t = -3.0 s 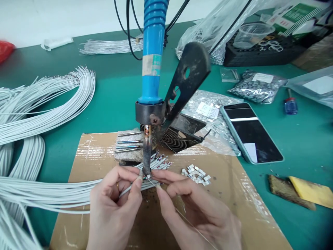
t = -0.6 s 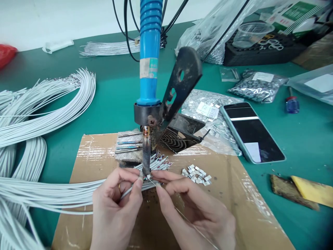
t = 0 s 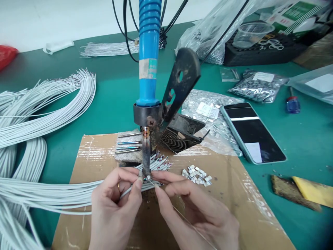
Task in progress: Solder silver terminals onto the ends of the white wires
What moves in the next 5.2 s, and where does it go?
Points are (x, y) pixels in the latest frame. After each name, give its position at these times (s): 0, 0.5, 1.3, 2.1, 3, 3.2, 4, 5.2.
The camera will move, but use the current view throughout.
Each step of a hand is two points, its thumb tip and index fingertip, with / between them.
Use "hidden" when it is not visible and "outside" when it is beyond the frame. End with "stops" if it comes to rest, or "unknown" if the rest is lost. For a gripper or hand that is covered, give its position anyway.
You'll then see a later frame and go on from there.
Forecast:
white wire: (78, 213) (77, 213) (76, 212) (78, 217) (70, 247) outside (76, 224) (107, 234)
thin solder wire: (188, 222) (189, 223) (188, 222) (192, 222) outside outside outside outside
small silver terminal: (148, 178) (148, 179) (148, 179) (150, 179) (163, 227) (164, 231) outside outside
left hand: (143, 179)/(141, 186) (141, 180)/(141, 186) (139, 180)/(141, 187) (141, 181)/(143, 188) (157, 233)/(148, 235) (159, 236)/(150, 238) (122, 229)/(127, 225) (99, 215)/(103, 202)
right hand: (159, 186)/(161, 202) (158, 187)/(160, 203) (157, 187)/(158, 200) (164, 181)/(164, 189) (167, 211)/(170, 239) (169, 216)/(172, 244) (295, 203)/(227, 188) (197, 196)/(195, 199)

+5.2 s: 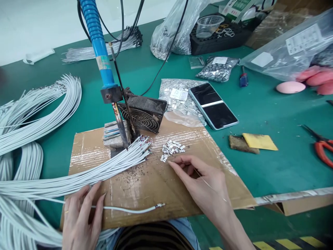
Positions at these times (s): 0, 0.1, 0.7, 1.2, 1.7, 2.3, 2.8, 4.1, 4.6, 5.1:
white wire: hidden hidden hidden (92, 189) (90, 199) (84, 200) (84, 198) (83, 198) (81, 194) (82, 194)
thin solder wire: (211, 188) (213, 184) (218, 181) (219, 179) (212, 182) (174, 196) (172, 187) (171, 196) (163, 209) (169, 195)
small silver terminal: (169, 161) (174, 161) (180, 166) (179, 163) (176, 164) (137, 187) (142, 184) (142, 199) (141, 194) (139, 190)
left hand: (99, 195)/(100, 182) (99, 195)/(100, 183) (98, 194)/(102, 182) (103, 188)/(104, 187) (138, 210)/(145, 209) (136, 187)/(137, 204) (136, 183)/(131, 199) (139, 189)/(132, 204) (137, 179)/(130, 191) (138, 187)/(134, 191)
right hand: (174, 161)/(173, 164) (175, 160)/(174, 163) (179, 160)/(182, 166) (180, 161)/(182, 160) (176, 165)/(177, 169) (137, 188)/(138, 196) (142, 175)/(138, 180) (139, 191)/(136, 198) (138, 187)/(131, 191) (138, 185)/(131, 191)

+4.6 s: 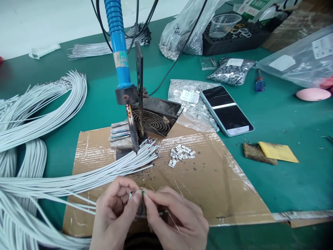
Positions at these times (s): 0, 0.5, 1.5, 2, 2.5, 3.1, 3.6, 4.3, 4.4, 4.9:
white wire: (87, 201) (88, 199) (89, 199) (88, 196) (90, 196) (89, 196) (90, 196) stops
thin solder wire: (176, 222) (183, 207) (185, 206) (180, 215) (184, 205) (187, 212) (191, 207) stops
small silver terminal: (153, 206) (151, 202) (150, 197) (147, 199) (154, 194) (150, 191) (153, 190) (149, 189) (150, 189) (151, 180)
left hand: (147, 187)/(139, 198) (147, 195)/(143, 199) (146, 191)/(141, 200) (149, 189)/(140, 197) (147, 191)/(141, 199) (149, 193)/(141, 199) (151, 196)/(145, 201) (151, 196)/(144, 201) (151, 196)/(144, 200) (145, 185)/(140, 189)
right hand: (147, 194)/(140, 199) (147, 192)/(139, 199) (147, 193)/(144, 193) (146, 193)/(140, 195) (152, 191)/(147, 189) (154, 197)/(148, 193) (153, 187)/(150, 188) (150, 189)/(148, 184) (150, 189)/(147, 185) (173, 174)/(164, 174)

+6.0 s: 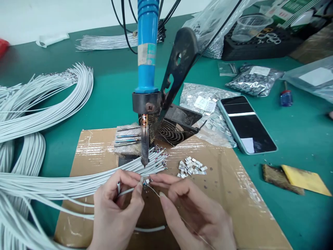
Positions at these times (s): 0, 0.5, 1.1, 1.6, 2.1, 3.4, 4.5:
thin solder wire: (183, 218) (182, 216) (182, 215) (182, 213) (182, 211) (185, 206) (185, 204)
small silver terminal: (147, 181) (148, 180) (148, 179) (148, 177) (148, 176) (147, 168) (147, 167)
left hand: (143, 184)/(140, 192) (141, 184)/(141, 193) (140, 182)/(140, 192) (141, 182)/(140, 190) (141, 180)/(139, 186) (140, 171)/(137, 177) (138, 168)/(137, 174)
right hand: (161, 193)/(168, 208) (160, 192)/(167, 206) (160, 190)/(166, 206) (160, 187)/(165, 203) (160, 185)/(164, 199) (157, 176)/(161, 190) (157, 174)/(162, 190)

